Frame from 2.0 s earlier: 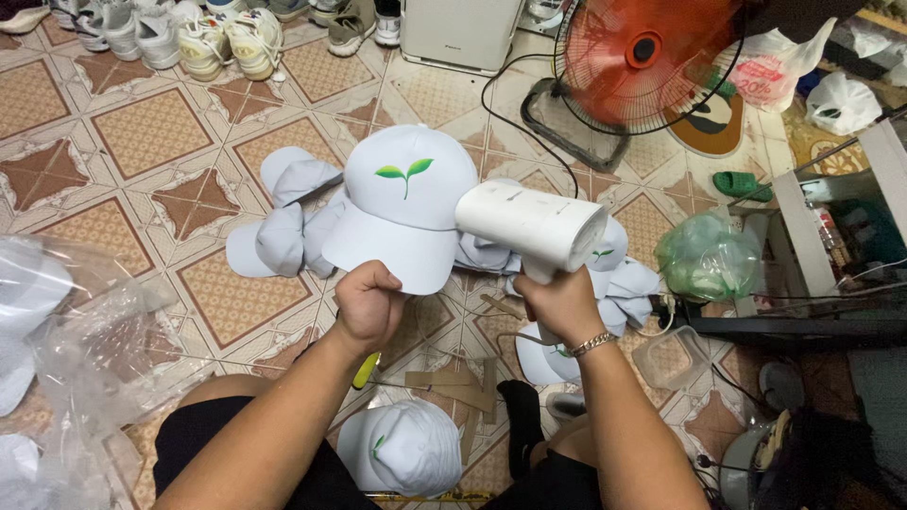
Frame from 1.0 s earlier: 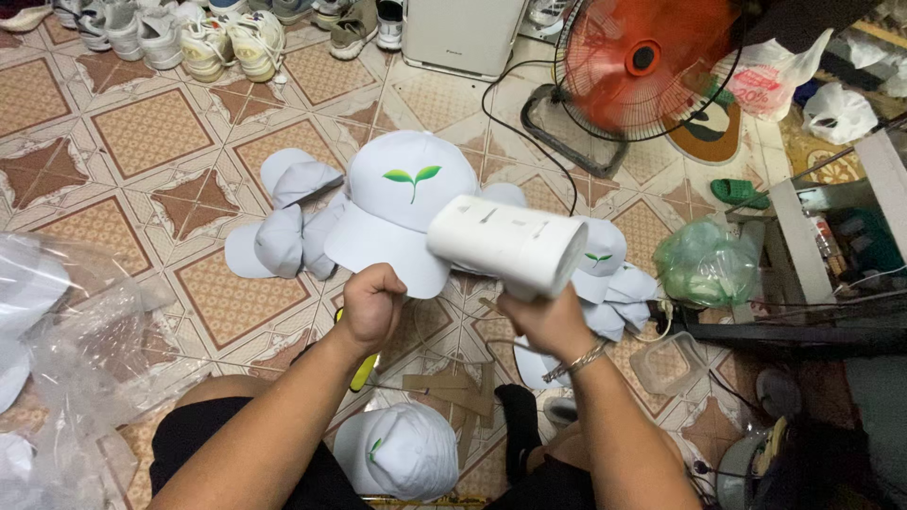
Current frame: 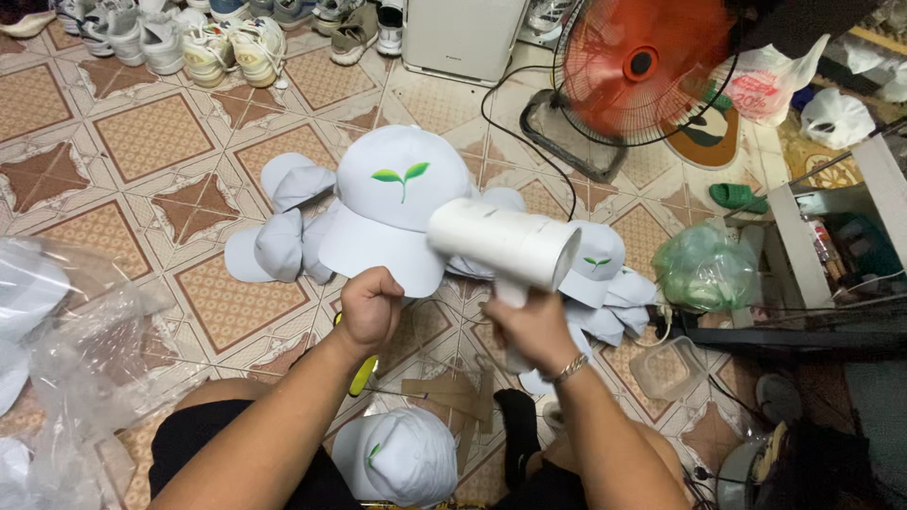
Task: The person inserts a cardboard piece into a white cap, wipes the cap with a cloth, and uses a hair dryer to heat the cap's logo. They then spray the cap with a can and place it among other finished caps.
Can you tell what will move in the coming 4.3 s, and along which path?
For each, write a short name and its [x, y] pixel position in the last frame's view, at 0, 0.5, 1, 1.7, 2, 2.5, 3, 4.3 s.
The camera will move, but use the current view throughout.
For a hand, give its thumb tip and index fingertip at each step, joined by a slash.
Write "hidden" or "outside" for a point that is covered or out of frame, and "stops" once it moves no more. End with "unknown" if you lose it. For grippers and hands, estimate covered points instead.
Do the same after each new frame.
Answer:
white handheld garment steamer: [505, 246] [509, 240] [525, 223] [529, 224] [531, 227] [537, 225] [518, 245] [541, 227]
yellow plush stuffing form: [363, 373] [362, 368] [360, 368] [361, 369] [359, 370] [358, 368] [364, 361] [366, 351]
left hand: [400, 288]/[397, 293] [405, 290]/[408, 301] [397, 286]/[397, 290] [402, 291]/[403, 302] [407, 296]/[404, 310] [410, 301]/[404, 311] [401, 300]/[401, 313] [383, 291]/[382, 302]
right hand: [491, 299]/[503, 283] [497, 291]/[507, 268] [497, 290]/[508, 279] [502, 288]/[511, 270] [511, 285]/[519, 269] [514, 287]/[525, 265] [519, 292]/[528, 263] [531, 285]/[534, 252]

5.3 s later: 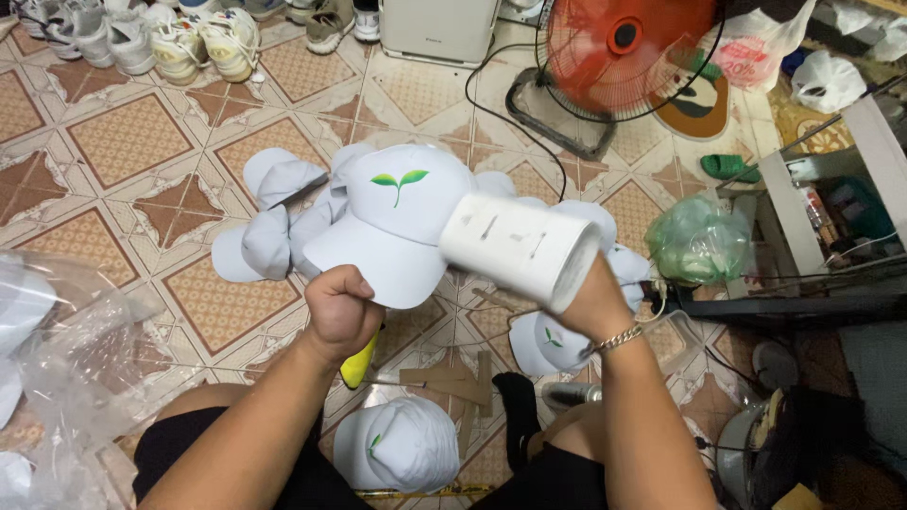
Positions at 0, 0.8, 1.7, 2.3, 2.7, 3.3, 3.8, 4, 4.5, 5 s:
white cap with green sprout logo: [393, 220] [398, 217] [385, 217] [402, 232] [374, 223] [415, 193] [419, 194] [428, 193] [425, 202] [430, 200]
white handheld garment steamer: [519, 252] [536, 243] [606, 206] [604, 207] [583, 211] [518, 233] [525, 234] [551, 210] [534, 223] [555, 207]
yellow plush stuffing form: [357, 366] [359, 366] [370, 348] [373, 349] [358, 355] [356, 366] [358, 356] [359, 355] [361, 354] [367, 348]
left hand: [363, 282]/[383, 253] [371, 283]/[389, 252] [385, 245]/[395, 238] [354, 210]/[391, 201] [345, 227]/[371, 207] [400, 280]/[406, 246] [391, 289]/[410, 244] [393, 292]/[418, 249] [390, 298]/[418, 245] [386, 300]/[412, 248]
right hand: [521, 286]/[523, 249] [533, 283]/[535, 249] [550, 254]/[564, 242] [608, 273]/[566, 228] [598, 267]/[549, 244] [492, 277]/[501, 263] [512, 275]/[523, 262] [520, 261]/[535, 259] [526, 271]/[527, 256] [543, 266]/[545, 255]

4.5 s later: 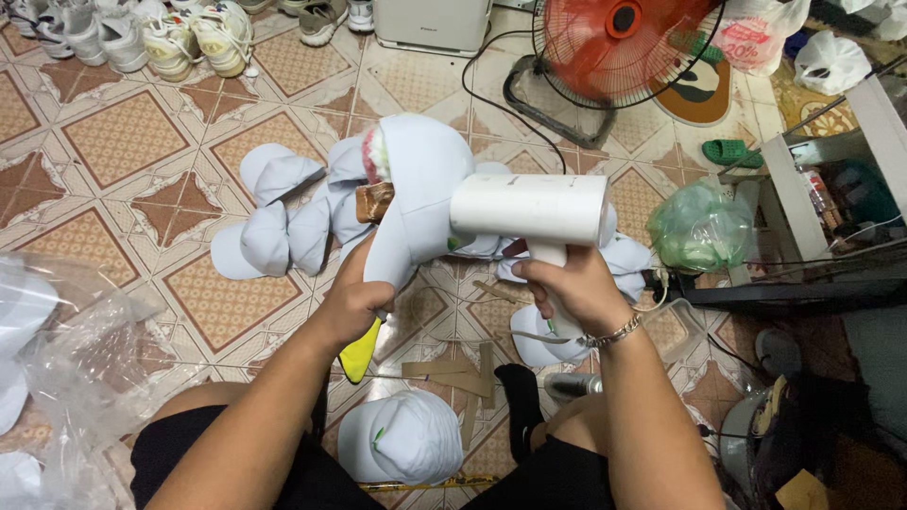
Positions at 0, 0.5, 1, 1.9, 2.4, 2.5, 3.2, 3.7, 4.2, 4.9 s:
white cap with green sprout logo: [419, 194] [425, 192] [421, 200] [425, 209] [413, 210] [406, 211] [416, 206] [403, 202] [392, 195] [394, 198]
white handheld garment steamer: [531, 213] [552, 196] [534, 204] [542, 207] [513, 216] [483, 247] [589, 181] [531, 200] [504, 209] [519, 203]
left hand: [386, 293]/[414, 238] [382, 295]/[407, 241] [388, 297]/[413, 236] [381, 301]/[414, 244] [393, 282]/[399, 258] [394, 283]/[401, 265] [360, 264]/[386, 211] [353, 250]/[384, 204] [354, 253]/[383, 208] [351, 257]/[385, 209]
right hand: [524, 262]/[525, 246] [542, 256]/[544, 245] [531, 266]/[534, 255] [544, 263]/[542, 254] [504, 272]/[506, 236] [498, 277]/[499, 243] [574, 223]/[580, 211] [512, 253]/[517, 236] [482, 262]/[490, 246] [493, 256]/[504, 241]

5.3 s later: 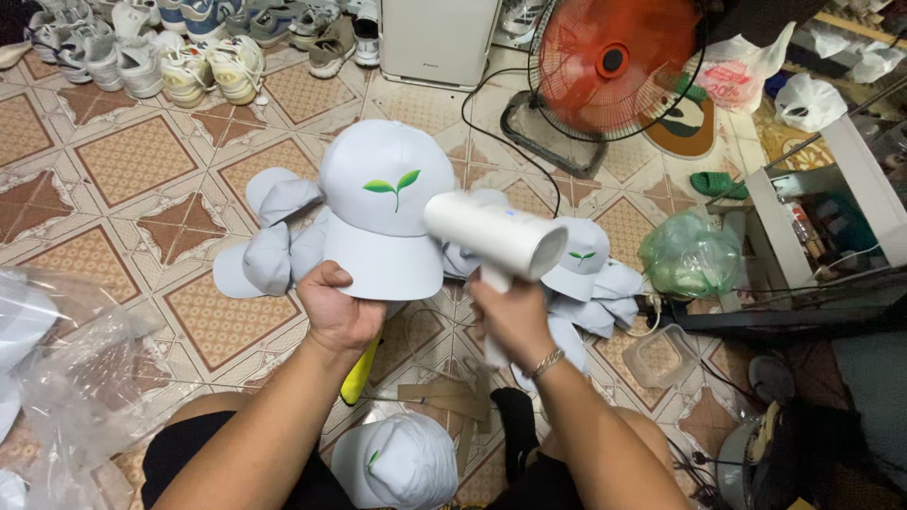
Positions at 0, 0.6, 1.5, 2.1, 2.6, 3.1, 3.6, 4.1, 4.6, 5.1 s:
white cap with green sprout logo: [385, 207] [400, 211] [477, 224] [454, 236] [433, 256] [380, 244] [383, 244] [388, 241] [387, 243] [393, 248]
white handheld garment steamer: [497, 239] [550, 219] [605, 210] [595, 229] [553, 224] [453, 290] [462, 279] [471, 272] [477, 275] [503, 248]
yellow plush stuffing form: [360, 371] [362, 363] [366, 385] [372, 357] [360, 364] [351, 375] [347, 374] [352, 362] stops
left hand: [343, 273]/[370, 226] [338, 286]/[379, 226] [418, 339]/[428, 286] [392, 254]/[397, 219] [379, 234]/[384, 245] [353, 233]/[351, 256] [361, 234]/[357, 256] [363, 236]/[356, 258] [365, 237]/[360, 257] [357, 231]/[361, 252]
right hand: [473, 284]/[478, 280] [518, 273]/[522, 263] [569, 230]/[557, 238] [526, 257]/[540, 254] [510, 254]/[520, 249] [457, 317]/[463, 283] [454, 318]/[458, 279] [463, 312]/[465, 274] [469, 310]/[473, 276] [488, 285]/[497, 266]

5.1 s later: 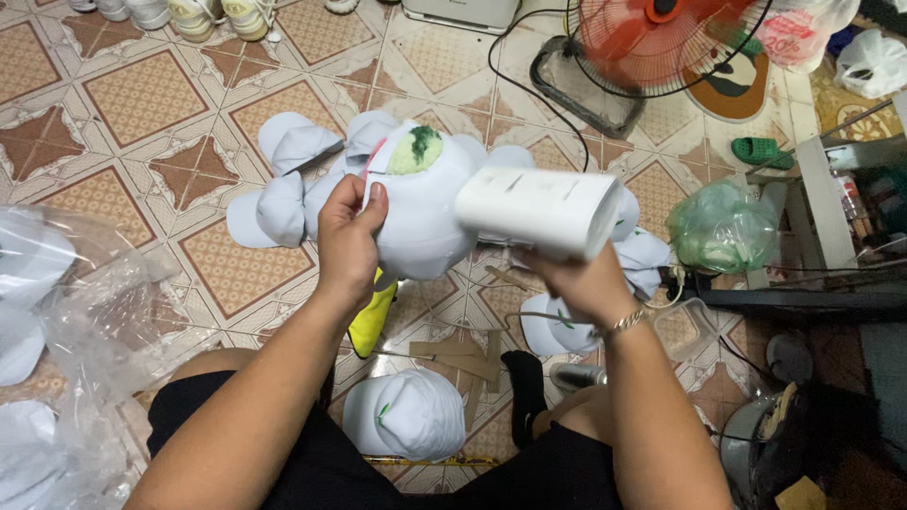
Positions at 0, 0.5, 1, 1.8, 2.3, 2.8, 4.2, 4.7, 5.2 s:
white cap with green sprout logo: [418, 207] [409, 207] [409, 216] [396, 227] [387, 231] [395, 243] [388, 218] [389, 213] [432, 231]
white handheld garment steamer: [537, 214] [546, 202] [549, 202] [550, 215] [538, 243] [545, 219] [556, 216] [532, 239] [567, 200]
yellow plush stuffing form: [370, 319] [369, 314] [368, 317] [372, 331] [373, 336] [371, 341] [369, 328] stops
left hand: [381, 186]/[383, 208] [350, 166]/[369, 179] [344, 162]/[357, 185] [325, 152]/[349, 171] [328, 155]/[354, 165] [343, 167]/[366, 169] [319, 172]/[356, 159] [316, 169]/[361, 152] [360, 171]/[406, 170]
right hand: [517, 253]/[529, 233] [512, 246]/[527, 240] [521, 250]/[539, 250] [526, 266]/[542, 265] [526, 292]/[531, 280] [528, 285]/[537, 268] [532, 274]/[541, 272] [515, 277]/[520, 250] [520, 245]/[520, 241]

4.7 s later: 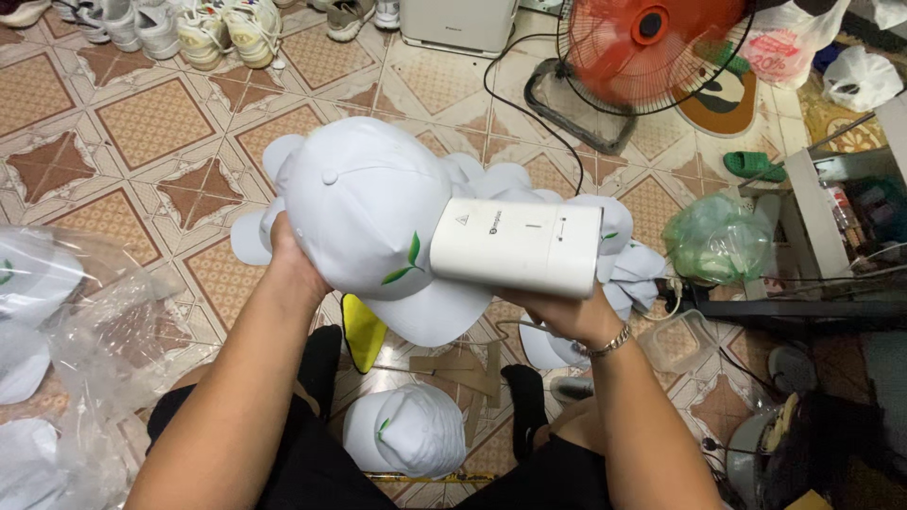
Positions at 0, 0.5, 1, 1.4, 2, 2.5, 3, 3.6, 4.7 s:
white cap with green sprout logo: [380, 227] [420, 243] [480, 215] [466, 198] [414, 208] [396, 210] stops
white handheld garment steamer: [516, 248] [549, 210] [604, 229] [587, 232] [548, 211] [514, 241] [529, 220] [524, 225] [504, 237]
yellow plush stuffing form: [363, 331] [364, 335] [376, 348] [352, 308] [340, 312] [337, 315] [337, 311] [339, 312] [346, 313]
left hand: [308, 186]/[352, 169] [350, 187]/[394, 185] [418, 219]/[447, 242] [396, 267]/[454, 224] [393, 256]/[403, 221] [389, 253]/[401, 237] [388, 255]/[398, 240] [387, 259]/[396, 240] [404, 270]/[404, 276]
right hand: [501, 285]/[505, 259] [504, 255]/[506, 250] [546, 231]/[548, 235] [523, 242]/[536, 246] [502, 240]/[512, 241] [494, 275]/[500, 265] [500, 264]/[507, 255] [496, 269]/[501, 259] [481, 272]/[488, 259]

